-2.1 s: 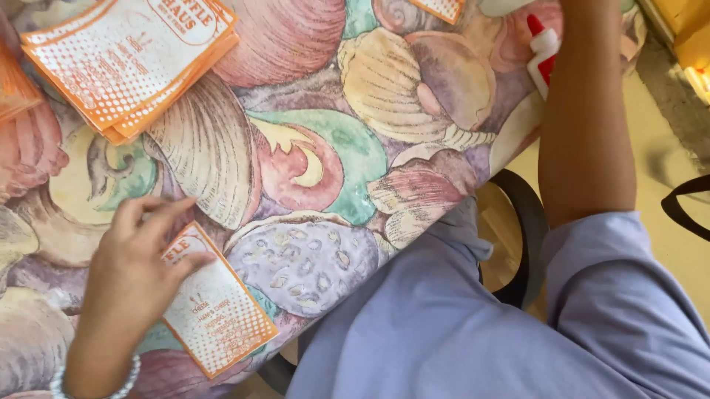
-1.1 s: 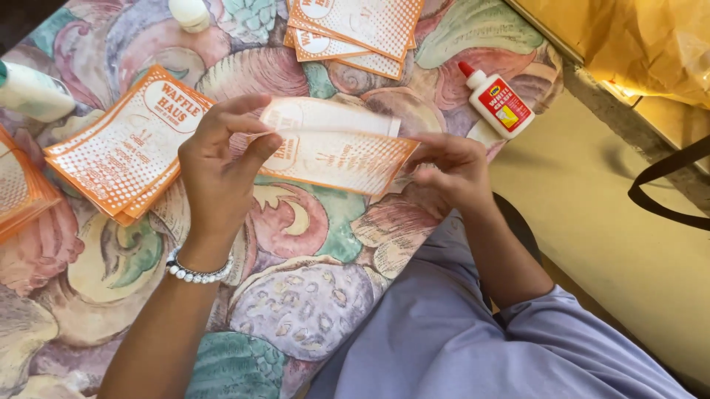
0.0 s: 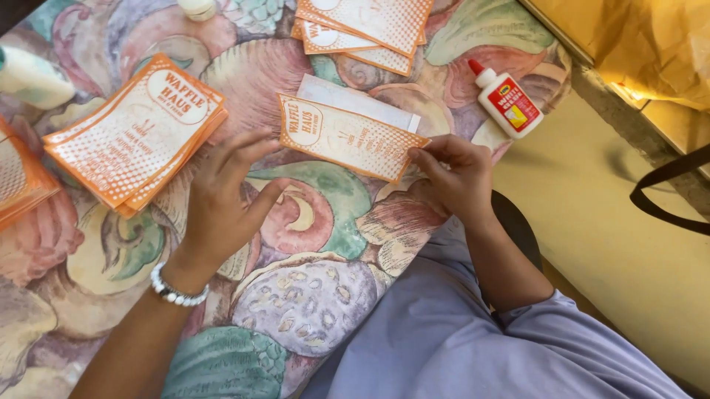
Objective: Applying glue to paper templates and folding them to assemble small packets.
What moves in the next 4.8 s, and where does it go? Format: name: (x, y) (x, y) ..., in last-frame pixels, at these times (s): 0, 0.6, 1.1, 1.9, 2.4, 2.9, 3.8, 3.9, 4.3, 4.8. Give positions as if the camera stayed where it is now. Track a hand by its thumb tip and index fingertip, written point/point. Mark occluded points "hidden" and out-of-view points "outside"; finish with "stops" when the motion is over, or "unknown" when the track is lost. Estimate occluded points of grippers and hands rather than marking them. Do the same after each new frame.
orange and white folded paper packet: (351, 131) (337, 157) (346, 153) (336, 156) (337, 154) (333, 157) stops
white glue bottle with red tip: (509, 103) (509, 103) (509, 103) (578, 81) (568, 109) (460, 175) (413, 219) (427, 199) (415, 213) (416, 226)
left hand: (286, 177)/(278, 146) (311, 217)/(303, 202) (347, 196)/(341, 142) (343, 211)/(353, 177) (351, 227)/(362, 188) (354, 233)/(367, 185) (357, 239)/(366, 186) stops
right hand: (411, 151)/(417, 155) (390, 192)/(378, 154) (439, 157)/(444, 139) (588, 94)/(584, 75) (586, 122)/(559, 79) (444, 176)/(460, 164) (393, 226)/(424, 201) (409, 207)/(453, 192) (401, 218)/(443, 197) (398, 229)/(414, 207)

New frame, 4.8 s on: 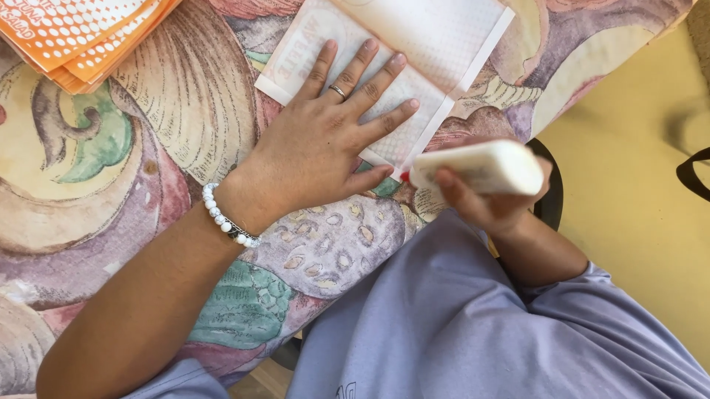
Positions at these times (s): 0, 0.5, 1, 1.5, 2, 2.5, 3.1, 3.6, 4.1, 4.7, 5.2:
orange and white folded paper packet: (386, 55) (388, 56) (387, 56) (389, 53) (382, 53) (330, 72) (341, 103) (333, 118) (331, 128) (341, 131) (344, 130)
white glue bottle with red tip: (477, 168) (493, 149) (514, 129) (553, 77) (642, 71) (669, 62) (526, 124) (442, 213) (463, 198) (507, 154) (522, 131)
left hand: (395, 174)/(420, 103) (395, 173)/(422, 102) (394, 174)/(422, 100) (393, 172)/(422, 100) (409, 168)/(418, 82) (375, 156)/(349, 97) (392, 175)/(395, 123) (364, 216)/(346, 163) (362, 216)/(344, 151) stops
right hand: (444, 168)/(471, 143) (464, 146)/(556, 159) (487, 125)/(554, 126) (527, 68)/(543, 78) (622, 62)/(665, 54) (665, 46)/(653, 57) (496, 118)/(506, 112) (408, 216)/(430, 188) (441, 192)/(476, 178) (485, 150)/(556, 153) (510, 125)/(557, 119)

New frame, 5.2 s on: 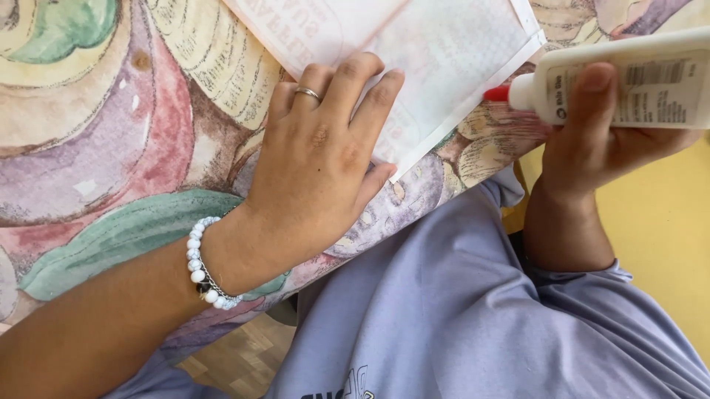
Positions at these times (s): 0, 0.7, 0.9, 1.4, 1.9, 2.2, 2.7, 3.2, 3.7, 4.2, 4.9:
orange and white folded paper packet: (390, 50) (383, 40) (379, 41) (376, 38) (393, 12) (393, 12) (398, 12) (408, 10) (406, 11) outside (423, 28)
white glue bottle with red tip: (616, 83) (606, 82) (672, 38) (702, 15) outside outside outside outside outside outside outside
left hand: (389, 168)/(393, 76) (390, 170)/(395, 76) (389, 169)/(396, 76) (388, 170)/(390, 74) (328, 37)/outside (330, 44)/outside (338, 46)/outside (339, 53)/outside (335, 53)/outside outside (395, 15)/outside
right hand: (595, 76)/(662, 73) (573, 68)/(652, 66) (645, 13)/(696, 20) outside outside outside (669, 64)/outside (665, 58)/outside outside outside outside

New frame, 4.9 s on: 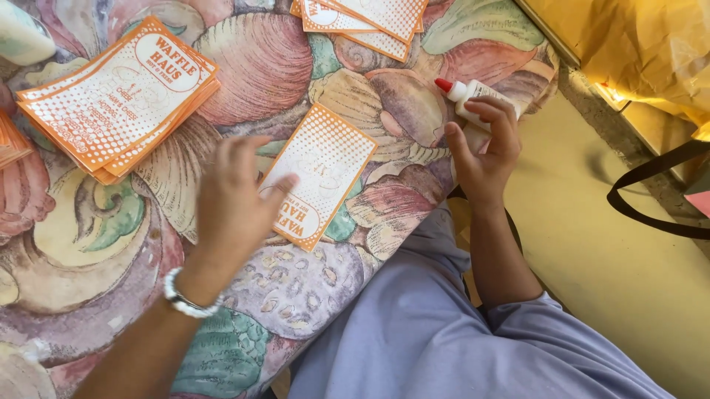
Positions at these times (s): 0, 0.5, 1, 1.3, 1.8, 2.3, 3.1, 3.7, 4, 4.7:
orange and white folded paper packet: (316, 175) (350, 147) (336, 167) (336, 180) (328, 187) (307, 185) (333, 195) (356, 216) (364, 171) (378, 179)
left hand: (296, 174)/(268, 143) (323, 175)/(305, 168) (294, 156)/(279, 144) (287, 162)/(281, 155) (285, 169)/(279, 163) (284, 180)/(279, 179) (277, 187)/(267, 186) (328, 184)/(326, 174) (283, 169)/(278, 165) (283, 171)/(283, 169)
right hand: (451, 120)/(467, 107) (401, 171)/(430, 66) (379, 152)/(449, 50) (396, 138)/(473, 54) (370, 155)/(394, 98) (334, 159)/(342, 156) (406, 140)/(485, 86) (350, 188)/(351, 89) (445, 163)/(462, 68) (456, 131)/(518, 70)

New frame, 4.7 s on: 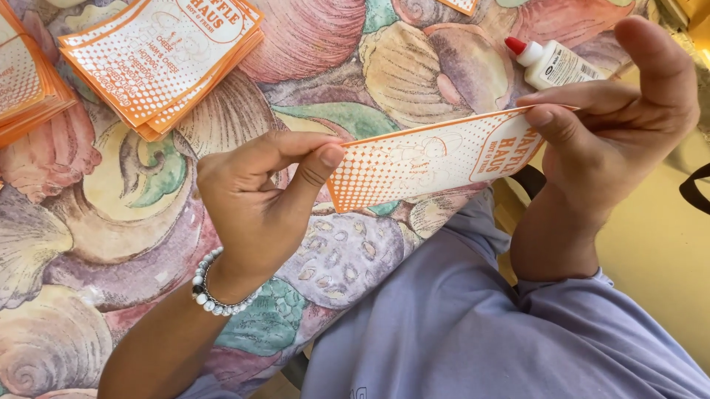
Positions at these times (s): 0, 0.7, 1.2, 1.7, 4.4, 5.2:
orange and white folded paper packet: (438, 157) (398, 138) (392, 132) (384, 140) hidden hidden
small stack of orange and white packets: (460, 4) (460, 4) (460, 4) (460, 4) outside outside
left hand: (335, 144)/(334, 141) (371, 202)/(358, 140) (359, 211)/(350, 144) (353, 211)/(350, 148) outside outside
right hand: (533, 105)/(632, 31) (405, 77)/(402, 74) (430, 77)/(414, 79) (412, 104)/(395, 76) outside outside

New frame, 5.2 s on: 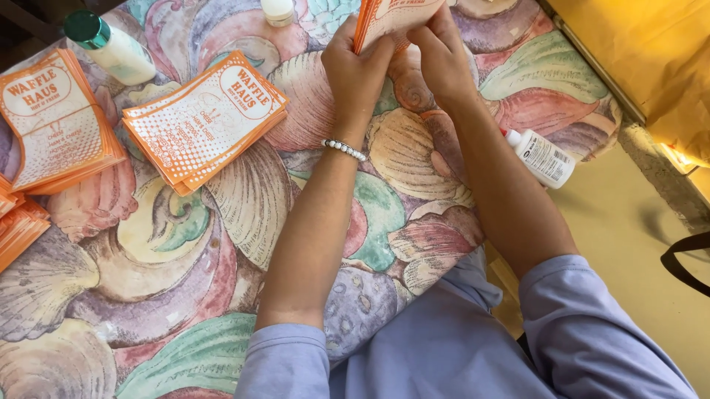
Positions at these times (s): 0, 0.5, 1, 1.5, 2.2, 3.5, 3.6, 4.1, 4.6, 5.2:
small stack of orange and white packets: (397, 16) (393, 28) (389, 40) stops
orange and white Waffle Haus paper template: (205, 119) (205, 119) (205, 119) (211, 120) (202, 130) (161, 160) (174, 161) (193, 160) outside (150, 259)
orange and white Waffle Haus paper template: hidden hidden hidden hidden hidden (228, 133) (247, 141) (257, 177) (122, 261) (240, 285)
orange and white Waffle Haus paper template: hidden hidden hidden hidden hidden hidden hidden hidden (205, 129) (276, 133)
left hand: (384, 38)/(376, 50) (388, 124)/(364, 105) (198, 178)/(179, 160) (210, 179)/(172, 147) (191, 173)/(165, 149) (154, 161)/(135, 155) (172, 166)/(148, 156) (229, 194)/(202, 173) (129, 302)/(95, 278) (203, 304)/(168, 272)

